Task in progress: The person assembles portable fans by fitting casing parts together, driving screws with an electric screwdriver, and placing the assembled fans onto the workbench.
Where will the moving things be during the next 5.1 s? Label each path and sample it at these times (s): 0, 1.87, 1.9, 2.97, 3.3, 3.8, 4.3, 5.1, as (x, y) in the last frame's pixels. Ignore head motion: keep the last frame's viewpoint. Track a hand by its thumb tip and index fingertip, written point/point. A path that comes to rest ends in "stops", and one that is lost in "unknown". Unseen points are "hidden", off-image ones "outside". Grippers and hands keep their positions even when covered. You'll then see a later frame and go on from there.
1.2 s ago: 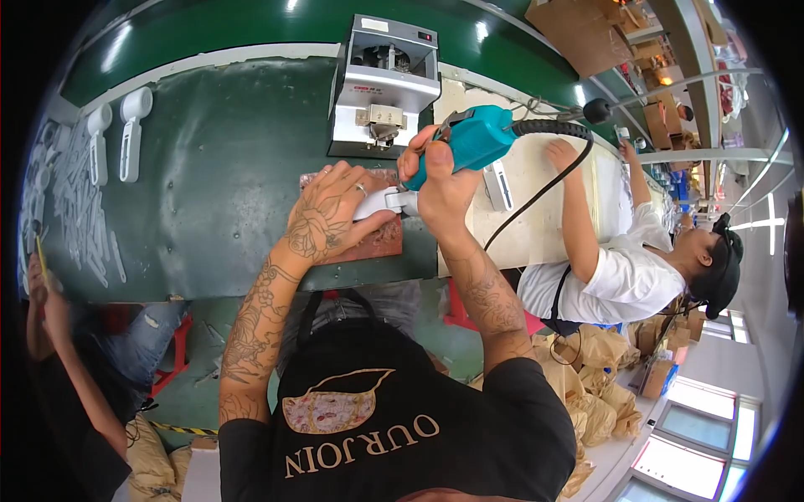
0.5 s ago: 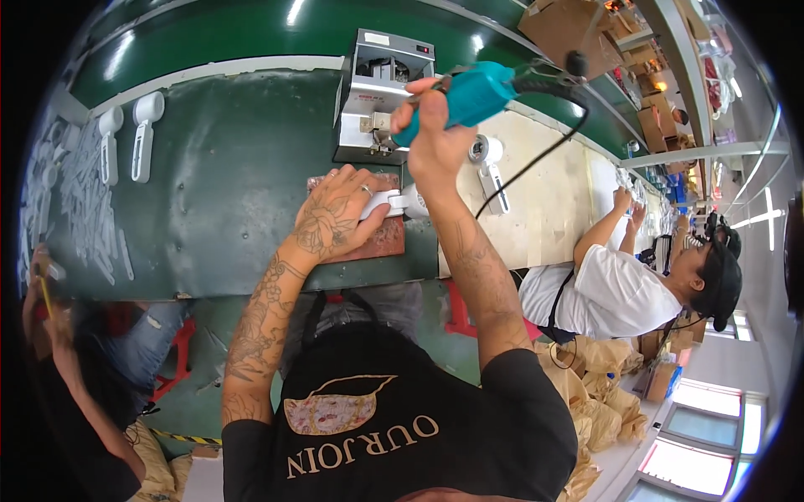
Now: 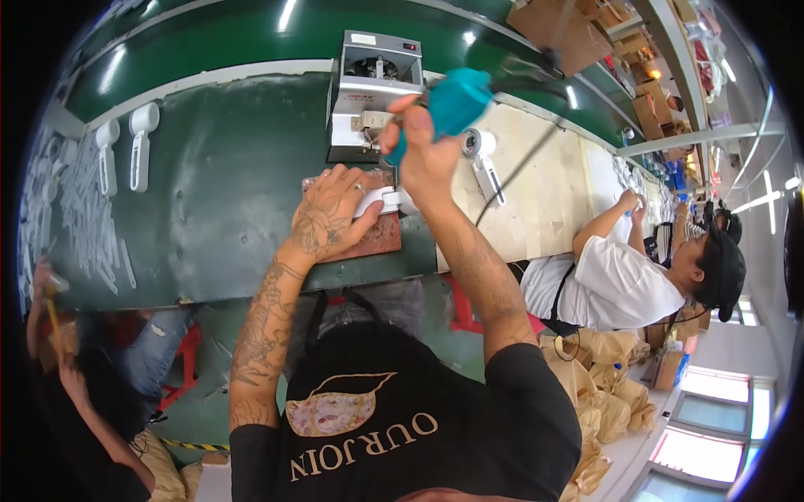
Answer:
teal electric screwdriver: (446, 110) (493, 225) (495, 225) (531, 270) (496, 230) (483, 224) (497, 197) (479, 176)
white portable fan: (386, 201) (150, 177) (144, 180) hidden hidden hidden hidden hidden
white portable fan: (484, 166) (484, 166) (484, 166) (486, 166) (424, 151) (397, 197) (399, 205) (391, 211)
left hand: (378, 206)/(369, 187) (160, 210)/(142, 191) (160, 208)/(141, 189) (492, 187)/(489, 166) (420, 189)/(434, 161) (380, 213)/(384, 189) (384, 219)/(387, 195) (383, 221)/(372, 210)
right hand: (411, 104)/(396, 110) (493, 234)/(454, 215) (492, 237)/(454, 217) (519, 284)/(498, 255) (487, 244)/(461, 221) (467, 241)/(437, 219) (488, 214)/(446, 184) (461, 188)/(424, 158)

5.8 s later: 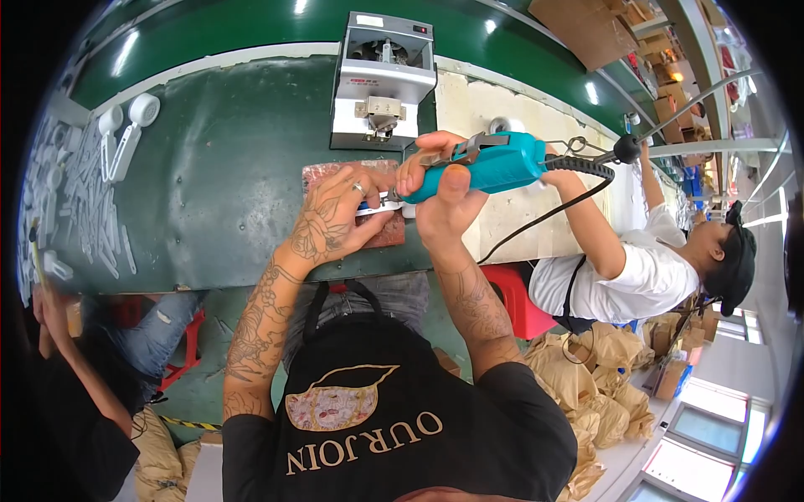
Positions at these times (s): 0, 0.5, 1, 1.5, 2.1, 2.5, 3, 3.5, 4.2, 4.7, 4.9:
teal electric screwdriver: (486, 167) (483, 167) (509, 121) (438, 75) (473, 123) (459, 130) (472, 92) (448, 83) (475, 159) (463, 155) (520, 209)
white portable fan: (388, 206) (388, 209) (399, 204) (397, 195) (397, 195) (394, 194) (395, 192) (393, 194) (393, 197) (383, 193) (402, 225)
left hand: (387, 213)/(369, 203) (385, 216)/(374, 202) (388, 207)/(382, 191) (394, 208)/(390, 176) (393, 208)/(389, 176) (392, 208)/(387, 173) (385, 204)/(384, 177) (379, 199)/(386, 174) (382, 201)/(390, 178) (377, 203)/(387, 178) (376, 239)/(381, 215)
right hand: (458, 176)/(421, 142) (450, 179)/(415, 142) (490, 115)/(448, 104) (397, 72)/(390, 77) (436, 120)/(419, 121) (421, 129)/(414, 139) (431, 82)/(416, 81) (410, 81)/(401, 87) (437, 160)/(424, 157) (427, 163)/(416, 163) (516, 215)/(471, 187)

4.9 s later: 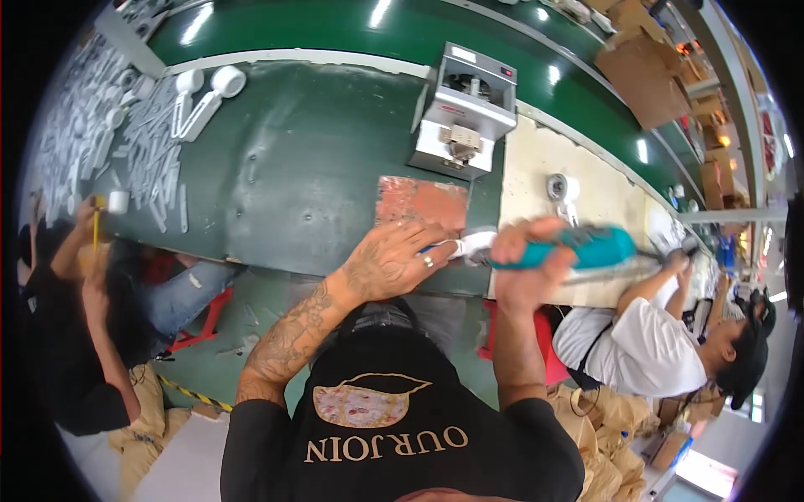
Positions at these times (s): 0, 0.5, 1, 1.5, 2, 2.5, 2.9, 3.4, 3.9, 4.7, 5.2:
teal electric screwdriver: (572, 250) (582, 300) (583, 313) (570, 273) (560, 210) (548, 202) (543, 199) (543, 199) (550, 194) (522, 113) (543, 159)
white portable fan: (460, 247) (205, 139) stops
white portable fan: (565, 203) (565, 203) (556, 202) (462, 218) (452, 222) (449, 223) (450, 226) (449, 228) (451, 224) (458, 213) (459, 213)
left hand: (433, 255)/(442, 234) (346, 156)/(343, 128) (562, 232)/(561, 209) (433, 227)/(452, 202) (445, 231)/(449, 208) (445, 233)/(444, 208) (443, 234)/(436, 217) (447, 236)/(432, 221) (449, 230)/(449, 213) (453, 224)/(456, 193) (452, 224)/(454, 195)
right hand: (568, 254)/(531, 223) (564, 312)/(544, 273) (570, 323)/(546, 287) (557, 288)/(523, 252) (549, 221)/(511, 177) (528, 208)/(498, 175) (515, 208)/(487, 171) (514, 208)/(488, 170) (529, 198)/(495, 162) (488, 101)/(478, 107) (513, 150)/(496, 147)

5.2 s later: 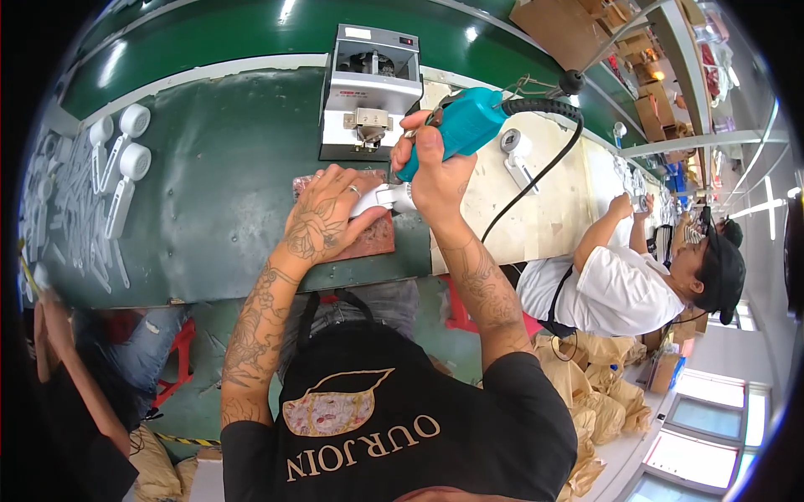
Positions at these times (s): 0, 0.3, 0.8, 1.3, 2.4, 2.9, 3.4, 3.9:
teal electric screwdriver: (460, 127) (452, 138) (451, 123) (426, 85) (467, 157) (453, 203) (466, 216) (483, 257)
white portable fan: (386, 198) (385, 200) (386, 200) (383, 199) (388, 192) (372, 230) (389, 178) (294, 197)
left hand: (380, 212)/(377, 182) (380, 213)/(376, 182) (380, 211)/(374, 183) (370, 206)/(375, 182) (376, 196)/(385, 174) (378, 240)/(384, 208) (358, 209)/(364, 191) (282, 224)/(275, 196)
right hand: (425, 124)/(408, 125) (414, 137)/(405, 142) (413, 119)/(402, 123) (388, 85)/(382, 91) (412, 163)/(411, 164) (431, 202)/(416, 197) (442, 229)/(433, 230) (463, 271)/(441, 243)

